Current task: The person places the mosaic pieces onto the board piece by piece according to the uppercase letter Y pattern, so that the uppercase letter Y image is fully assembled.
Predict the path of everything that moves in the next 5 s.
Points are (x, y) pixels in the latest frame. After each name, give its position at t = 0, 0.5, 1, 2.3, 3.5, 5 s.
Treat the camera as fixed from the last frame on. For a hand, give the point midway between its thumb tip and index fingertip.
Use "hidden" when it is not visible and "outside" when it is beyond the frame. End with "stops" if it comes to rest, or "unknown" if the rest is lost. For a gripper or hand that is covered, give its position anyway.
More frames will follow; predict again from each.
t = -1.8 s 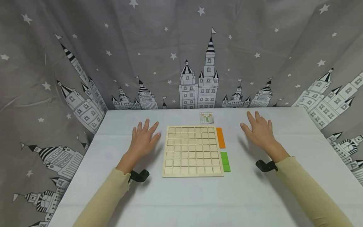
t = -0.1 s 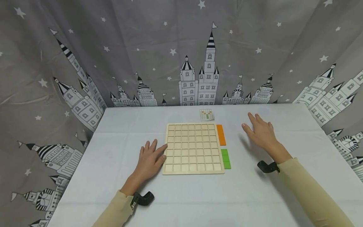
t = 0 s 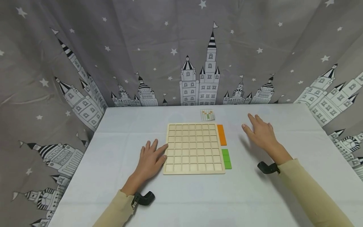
right hand: (239, 119) (236, 123) (233, 127) (219, 147) (215, 151) (217, 152)

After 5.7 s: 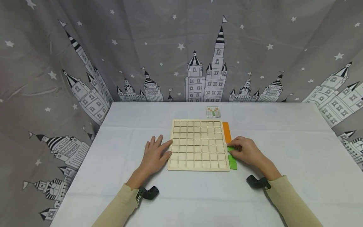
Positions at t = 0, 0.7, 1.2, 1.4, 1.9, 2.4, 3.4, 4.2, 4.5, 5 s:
green square mosaic tile: (231, 149) (230, 148) (224, 144) (222, 144) (215, 145) (208, 149) (200, 153) (198, 156) stops
right hand: (222, 149) (221, 148) (215, 144) (214, 144) (206, 145) (200, 149) (191, 153) (189, 155) stops

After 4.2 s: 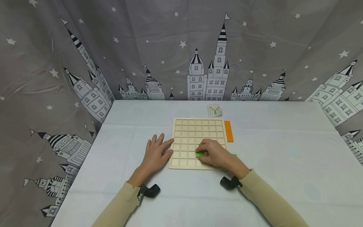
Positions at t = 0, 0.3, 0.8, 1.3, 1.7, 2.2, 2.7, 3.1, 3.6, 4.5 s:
right hand: (191, 154) (190, 155) (191, 154) (191, 157) (191, 157) (191, 155) (193, 154) (199, 149) (215, 142) (224, 154)

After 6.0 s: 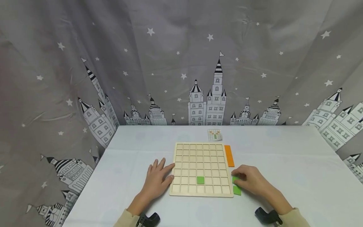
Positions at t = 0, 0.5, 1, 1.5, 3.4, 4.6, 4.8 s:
green square mosaic tile: (235, 180) (236, 179) (236, 179) (236, 179) (221, 171) (203, 167) (202, 168)
right hand: (226, 178) (226, 179) (226, 179) (227, 179) (212, 171) (194, 167) (193, 167)

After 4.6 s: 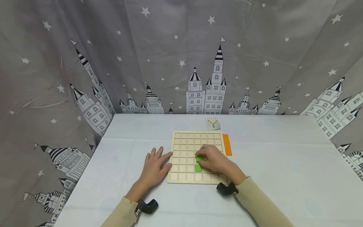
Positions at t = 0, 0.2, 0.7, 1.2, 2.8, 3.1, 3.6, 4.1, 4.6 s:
right hand: (191, 158) (190, 159) (188, 160) (189, 159) (190, 160) (193, 157) (209, 158) (220, 163) (227, 170)

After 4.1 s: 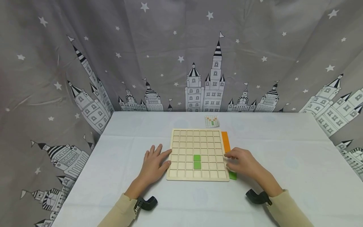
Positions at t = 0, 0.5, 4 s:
right hand: (219, 160) (227, 167) (225, 171)

